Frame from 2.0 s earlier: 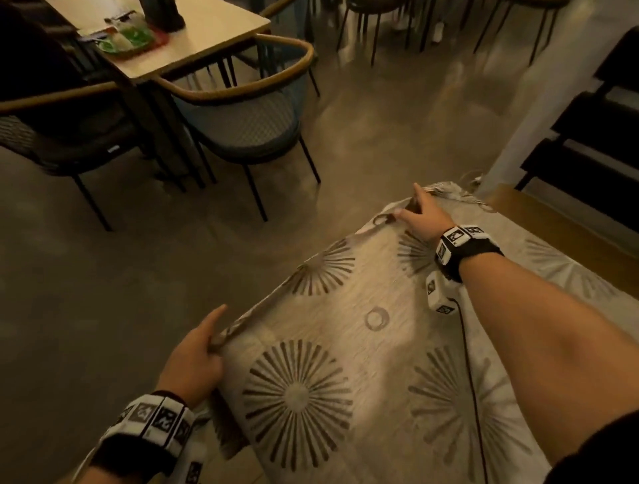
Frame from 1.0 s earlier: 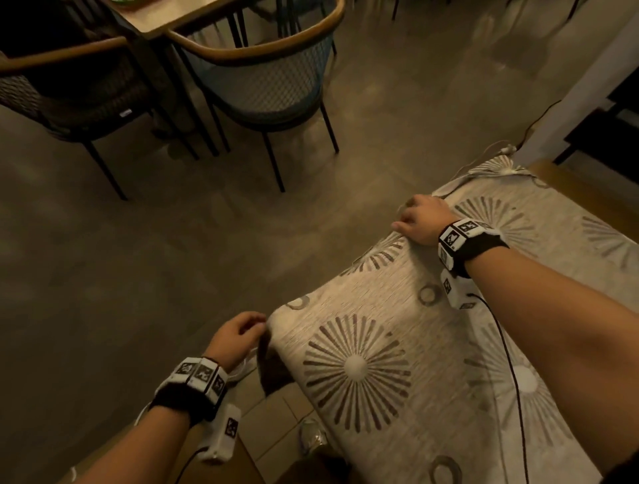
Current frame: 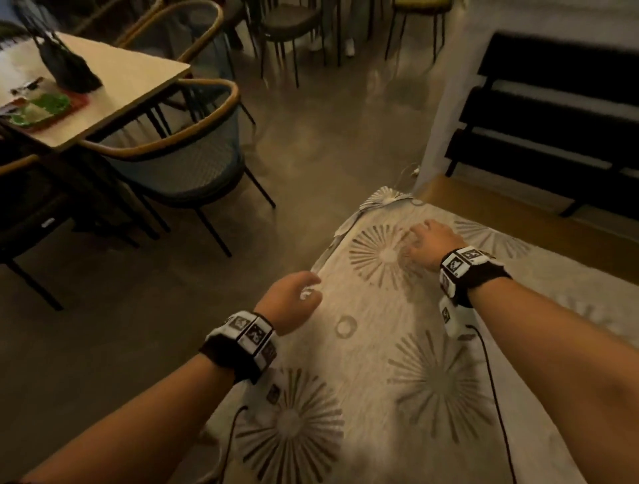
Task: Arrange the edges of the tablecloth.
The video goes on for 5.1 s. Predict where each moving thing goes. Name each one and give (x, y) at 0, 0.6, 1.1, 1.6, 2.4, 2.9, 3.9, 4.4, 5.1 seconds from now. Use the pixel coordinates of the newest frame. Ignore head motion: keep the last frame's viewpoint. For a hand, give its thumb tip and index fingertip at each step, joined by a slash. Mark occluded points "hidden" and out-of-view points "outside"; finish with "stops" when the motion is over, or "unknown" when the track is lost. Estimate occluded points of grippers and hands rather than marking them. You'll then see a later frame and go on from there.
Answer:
beige sunburst-patterned tablecloth: (424, 349) (446, 315) (439, 283) (453, 306) (543, 382) (637, 462) outside outside outside
left hand: (319, 292)/(321, 280) (366, 212)/(366, 194) (358, 173)/(359, 187) (369, 206)/(360, 217) (424, 266)/(436, 248) outside outside unknown
right hand: (407, 245)/(411, 231) (413, 256)/(418, 232) (411, 245)/(411, 227) (410, 251)/(413, 236) (504, 359)/(508, 339) outside unknown

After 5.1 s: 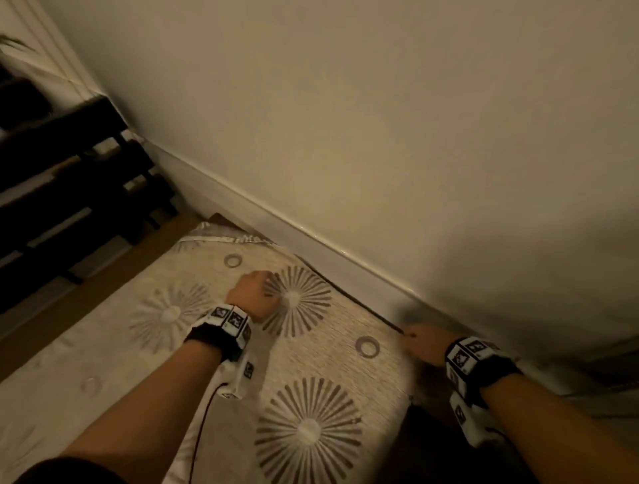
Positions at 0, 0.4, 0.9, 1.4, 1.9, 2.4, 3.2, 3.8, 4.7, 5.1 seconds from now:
beige sunburst-patterned tablecloth: (235, 369) (163, 386) (146, 357) (158, 318) (144, 336) (145, 345) (156, 351) (153, 358) outside outside
left hand: (287, 294)/(275, 281) (205, 298)/(204, 284) (212, 252)/(206, 238) (184, 241)/(191, 231) (207, 244)/(207, 205) (223, 284)/(200, 250) (224, 288)/(203, 253) (223, 288)/(203, 253) (232, 421)/(201, 395) outside
right hand: (398, 338)/(400, 348) (296, 285)/(296, 282) (244, 241)/(242, 233) (222, 236)/(229, 242) (266, 227)/(262, 224) (230, 235)/(216, 218) (227, 201)/(224, 198) (230, 212)/(214, 208) (277, 389)/(268, 367) outside/(270, 449)

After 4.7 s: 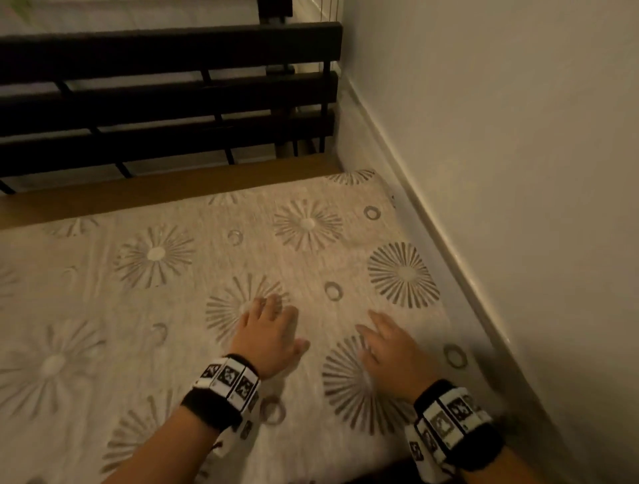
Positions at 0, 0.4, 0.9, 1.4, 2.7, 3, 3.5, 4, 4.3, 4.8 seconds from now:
beige sunburst-patterned tablecloth: (215, 324) (195, 360) (187, 350) (191, 319) (88, 362) (41, 380) outside outside outside outside
left hand: (309, 341)/(294, 305) (280, 466)/(269, 371) (281, 449)/(271, 373) (273, 347)/(248, 293) (138, 464)/(127, 430) outside outside outside outside outside
right hand: (360, 346)/(355, 323) (320, 436)/(322, 383) (351, 353)/(355, 318) (271, 295)/(264, 274) (111, 460)/(94, 424) outside/(76, 455) (63, 455)/(74, 437) outside outside outside

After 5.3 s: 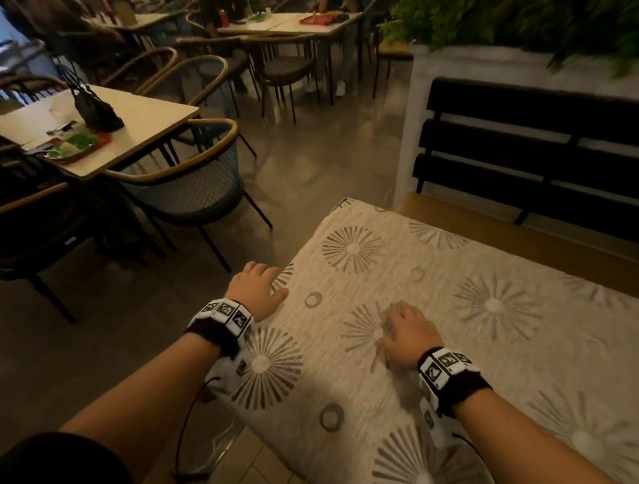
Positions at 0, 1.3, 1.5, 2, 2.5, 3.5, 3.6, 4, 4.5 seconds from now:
beige sunburst-patterned tablecloth: (444, 354) (427, 302) (424, 297) (420, 295) (428, 304) (500, 408) (511, 422) (522, 432) (558, 442)
left hand: (286, 286)/(278, 266) (339, 198)/(334, 197) (347, 197)/(342, 197) (335, 190)/(337, 193) (334, 193)/(332, 186) (383, 345)/(393, 316) (395, 407)/(406, 363) (384, 448)/(403, 383) (472, 465)/(472, 403)
right hand: (383, 336)/(387, 309) (373, 280)/(388, 263) (369, 289)/(387, 277) (372, 289)/(391, 278) (371, 287)/(389, 272) (520, 439)/(540, 417) (435, 439)/(443, 403) outside outside/(527, 464)

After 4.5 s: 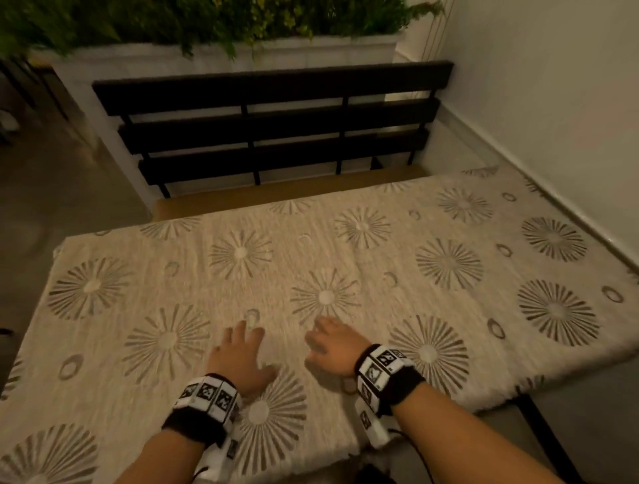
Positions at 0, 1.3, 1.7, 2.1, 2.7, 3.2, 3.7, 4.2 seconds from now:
beige sunburst-patterned tablecloth: (310, 304) (406, 270) (439, 260) (425, 244) (441, 230) (448, 229) (445, 235) (452, 249)
left hand: (278, 364)/(262, 326) (408, 291)/(389, 266) (448, 244)/(429, 241) (438, 228)/(421, 215) (479, 214)/(458, 198) (488, 222)/(465, 201) (491, 225)/(466, 201) (468, 235)/(436, 230)
right hand: (306, 355)/(307, 332) (514, 271)/(517, 256) (571, 237)/(569, 225) (451, 238)/(436, 225) (519, 182)/(513, 172) (514, 169)/(505, 164) (502, 175)/(496, 167) (543, 219)/(528, 214)

